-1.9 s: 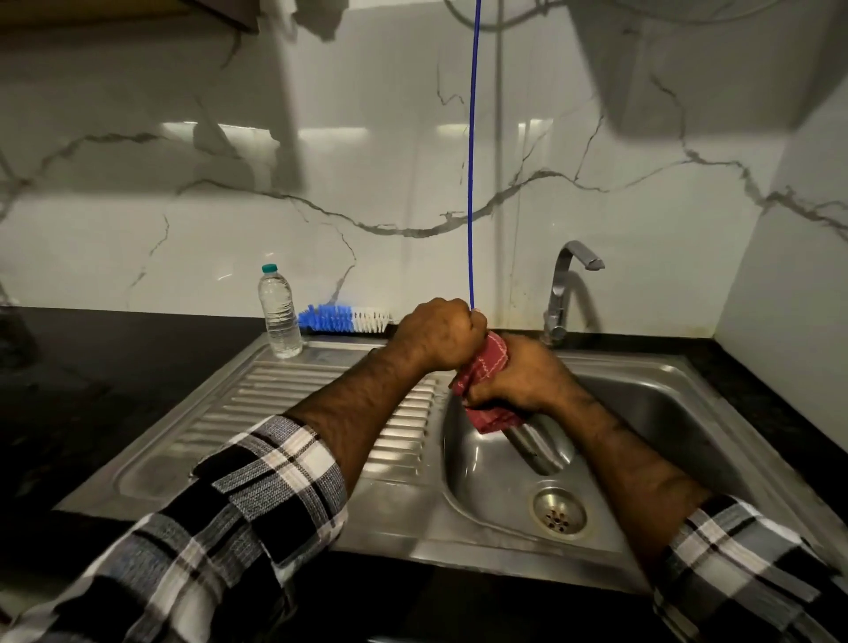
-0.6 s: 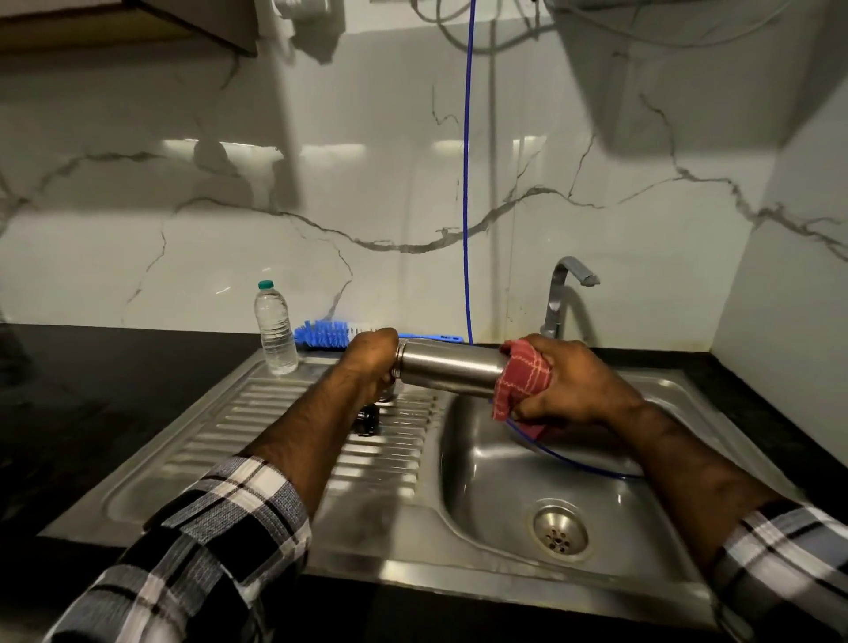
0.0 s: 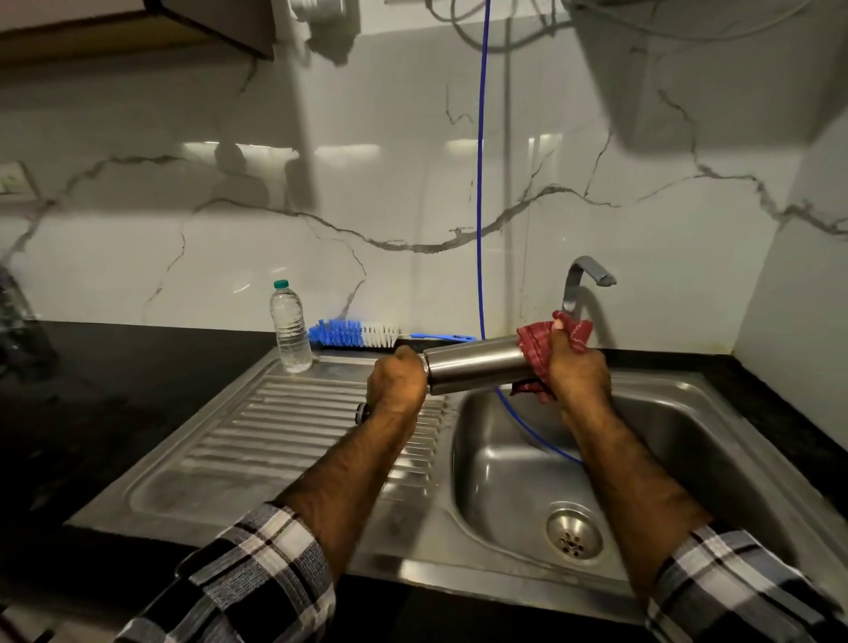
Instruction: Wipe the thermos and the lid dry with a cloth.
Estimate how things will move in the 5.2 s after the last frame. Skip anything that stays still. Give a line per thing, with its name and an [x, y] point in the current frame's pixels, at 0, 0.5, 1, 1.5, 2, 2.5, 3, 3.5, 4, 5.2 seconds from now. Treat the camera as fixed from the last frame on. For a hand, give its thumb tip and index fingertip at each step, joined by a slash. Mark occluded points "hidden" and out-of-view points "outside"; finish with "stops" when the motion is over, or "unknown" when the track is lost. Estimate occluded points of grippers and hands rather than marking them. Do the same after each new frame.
steel thermos: [482, 363] [463, 362] [293, 335] [217, 382] [226, 388] [235, 386] stops
red checked cloth: [546, 350] [527, 353] [377, 360] [281, 391] [288, 389] [369, 372] [463, 381] [486, 384] [525, 389] [504, 405]
black thermos stopper: [362, 414] [362, 414] [362, 414] [362, 414] [362, 414] [362, 414] [362, 414] [377, 424] [454, 381] [482, 409]
left hand: [400, 347]/[414, 368] [381, 340]/[392, 366] [197, 264]/[197, 298] [213, 293]/[190, 311] [250, 305]/[207, 320] [309, 302]/[295, 291] [439, 352]/[433, 361] [391, 412]/[396, 389] [455, 387]/[446, 378] [485, 394]/[498, 395]
right hand: [556, 318]/[554, 344] [517, 326]/[517, 333] [374, 359]/[364, 353] [268, 385]/[271, 378] [278, 374]/[285, 375] [365, 348]/[360, 343] [473, 351]/[463, 353] [495, 365]/[484, 359] [521, 380]/[521, 360] [504, 394]/[501, 375]

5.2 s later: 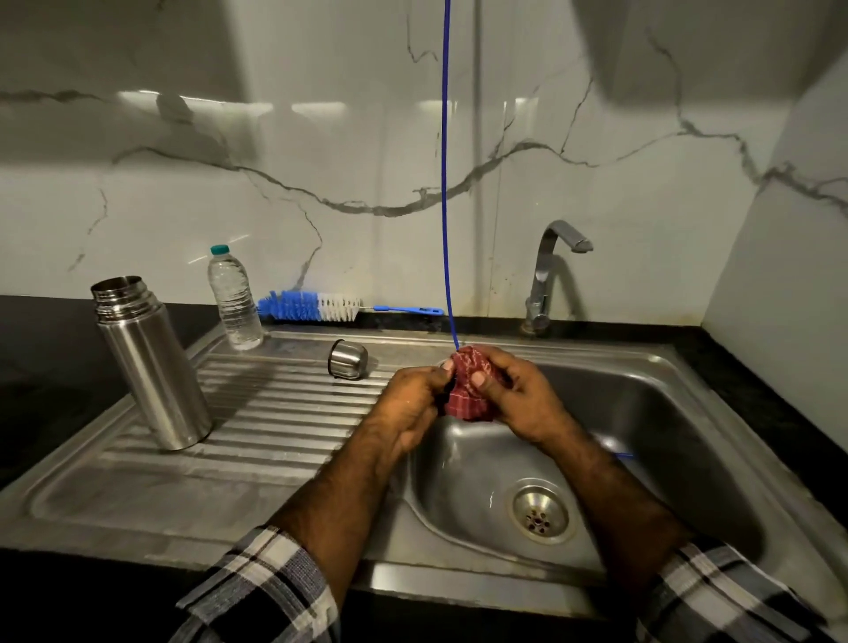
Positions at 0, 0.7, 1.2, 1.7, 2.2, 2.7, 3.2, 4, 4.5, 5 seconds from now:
red checked cloth: [470, 384] [480, 387] [503, 399] [486, 391] [505, 393] [506, 374] [488, 370] [495, 385] [488, 385] [499, 393]
black thermos stopper: [445, 390] [457, 398] [475, 380] [458, 373] [482, 365] [472, 363] [468, 380] [483, 369] [470, 364] [482, 366]
left hand: [450, 373]/[464, 373] [464, 373]/[472, 383] [495, 380]/[488, 368] [463, 365]/[469, 353] [481, 372]/[475, 356] [476, 371]/[454, 353] [469, 372]/[473, 376] [476, 373]/[478, 374] [467, 375]/[468, 375] [477, 375]/[474, 373]
right hand: [470, 372]/[467, 351] [471, 374]/[465, 357] [499, 351]/[484, 367] [473, 360]/[472, 352] [504, 342]/[493, 353] [511, 345]/[499, 346] [486, 349]/[481, 340] [503, 332]/[484, 343] [485, 342]/[477, 342] [486, 337]/[487, 343]

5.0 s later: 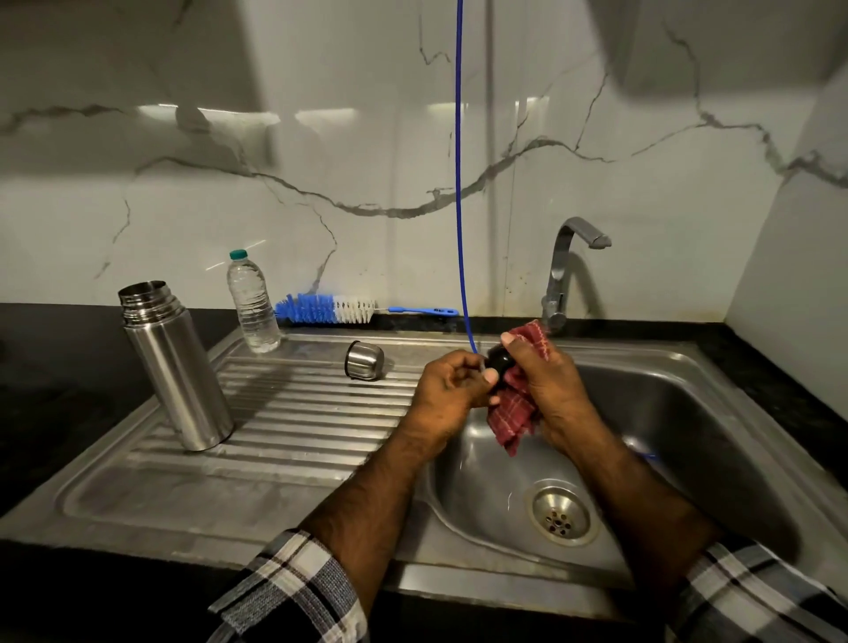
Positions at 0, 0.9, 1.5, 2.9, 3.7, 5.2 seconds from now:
red checked cloth: [517, 391] [510, 382] [508, 371] [380, 371] [420, 366] [501, 377]
black thermos stopper: [498, 365] [481, 373] [478, 370] [309, 396] [315, 411] [315, 411]
steel cup lid: [364, 361] [364, 361] [364, 361] [364, 361] [367, 360] [481, 371]
left hand: [494, 373]/[491, 371] [494, 380]/[499, 362] [483, 378]/[478, 371] [315, 399]/[312, 374] [346, 377]/[344, 348] [490, 355]/[486, 369]
right hand: [503, 335]/[503, 341] [519, 326]/[501, 365] [504, 349]/[504, 357] [371, 357]/[377, 349] [411, 348]/[420, 339] [510, 349]/[507, 336]

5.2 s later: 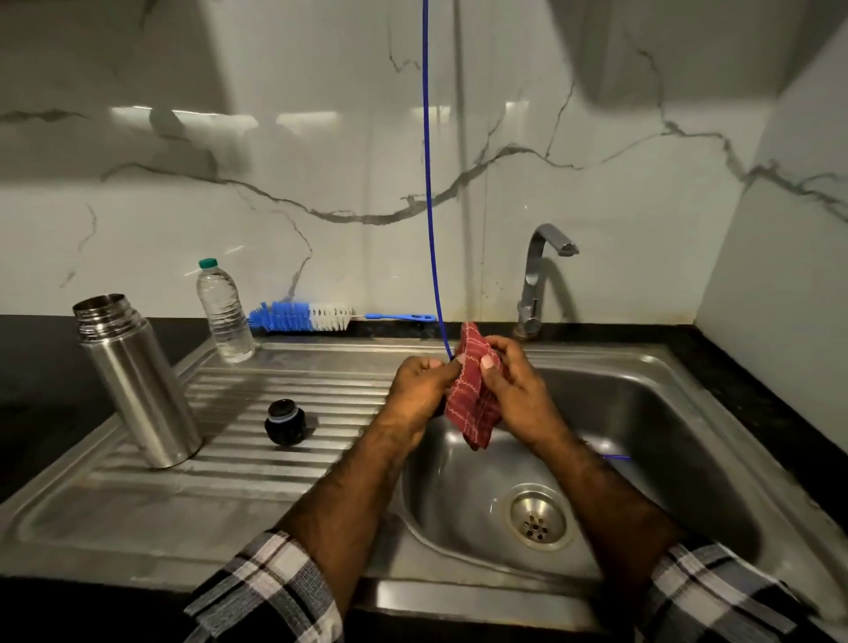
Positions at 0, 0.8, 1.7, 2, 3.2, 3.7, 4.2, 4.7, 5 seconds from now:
red checked cloth: [473, 386] [502, 389] [525, 389] [492, 381] [513, 382] [500, 366] [502, 363] [504, 391] [508, 366]
steel cup lid: [457, 378] [481, 383] [513, 391] [473, 388] [490, 365] [484, 378] [482, 372] [486, 378] [489, 355]
left hand: [462, 363]/[459, 377] [484, 380]/[501, 377] [507, 392]/[504, 396] [473, 372]/[481, 379] [471, 362]/[484, 364] [488, 376]/[499, 377] [484, 381]/[498, 380] [487, 374]/[492, 378] [482, 380]/[494, 381]
right hand: [481, 357]/[479, 344] [493, 341]/[484, 353] [507, 348]/[489, 363] [499, 337]/[489, 347] [526, 324]/[504, 347] [502, 328]/[494, 345] [488, 346]/[488, 343] [494, 340]/[467, 363] [507, 333]/[497, 336]

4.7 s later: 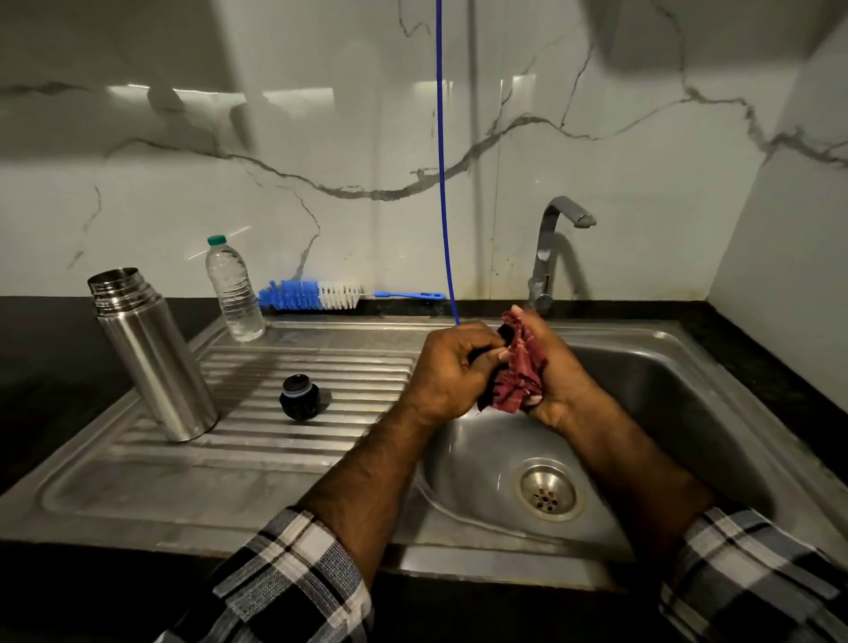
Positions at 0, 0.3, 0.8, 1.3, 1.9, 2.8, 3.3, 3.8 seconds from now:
red checked cloth: [518, 363] [522, 339] [535, 351] [533, 363] [530, 342] [527, 356] [522, 356] [516, 360]
steel cup lid: [498, 353] [502, 329] [497, 335] [506, 329] [463, 324] [461, 333] [472, 348] [470, 362]
left hand: [502, 347]/[507, 350] [496, 352]/[509, 353] [498, 396]/[502, 370] [510, 355]/[480, 300] [478, 342]/[451, 315] [459, 330]/[453, 326] [466, 339]/[470, 345] [469, 332]/[477, 351]
right hand: [509, 312]/[481, 336] [522, 305]/[510, 310] [526, 328]/[525, 330] [531, 311]/[513, 318] [529, 329]/[517, 323] [526, 349]/[529, 323] [510, 355]/[519, 327] [516, 379]/[509, 353]

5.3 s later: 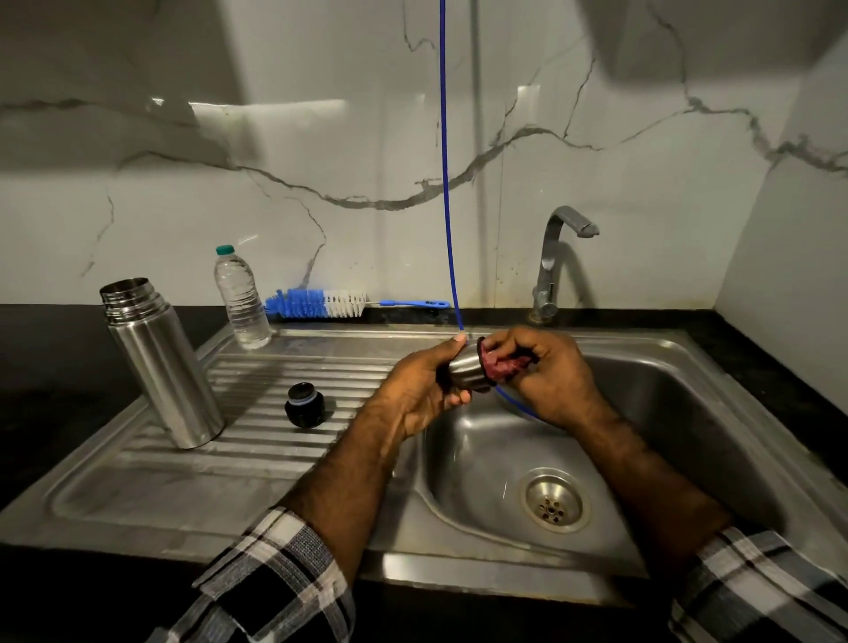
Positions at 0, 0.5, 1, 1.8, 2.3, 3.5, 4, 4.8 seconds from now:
red checked cloth: [505, 363] [526, 357] [531, 361] [400, 337] [396, 332] [501, 375] [493, 383] [497, 348]
steel cup lid: [469, 366] [489, 356] [495, 356] [334, 339] [338, 356] stops
left hand: [467, 337]/[478, 356] [489, 351]/[487, 339] [495, 371]/[490, 331] [336, 362]/[342, 320] [326, 374]/[350, 335] [480, 326]/[488, 342] [485, 332]/[497, 354] [484, 307]/[488, 295]
right hand: [497, 377]/[492, 357] [517, 355]/[507, 346] [517, 360]/[507, 339] [408, 318]/[404, 321] [403, 311]/[403, 313] [510, 361]/[509, 347] [517, 330]/[514, 335] [517, 320]/[518, 275]

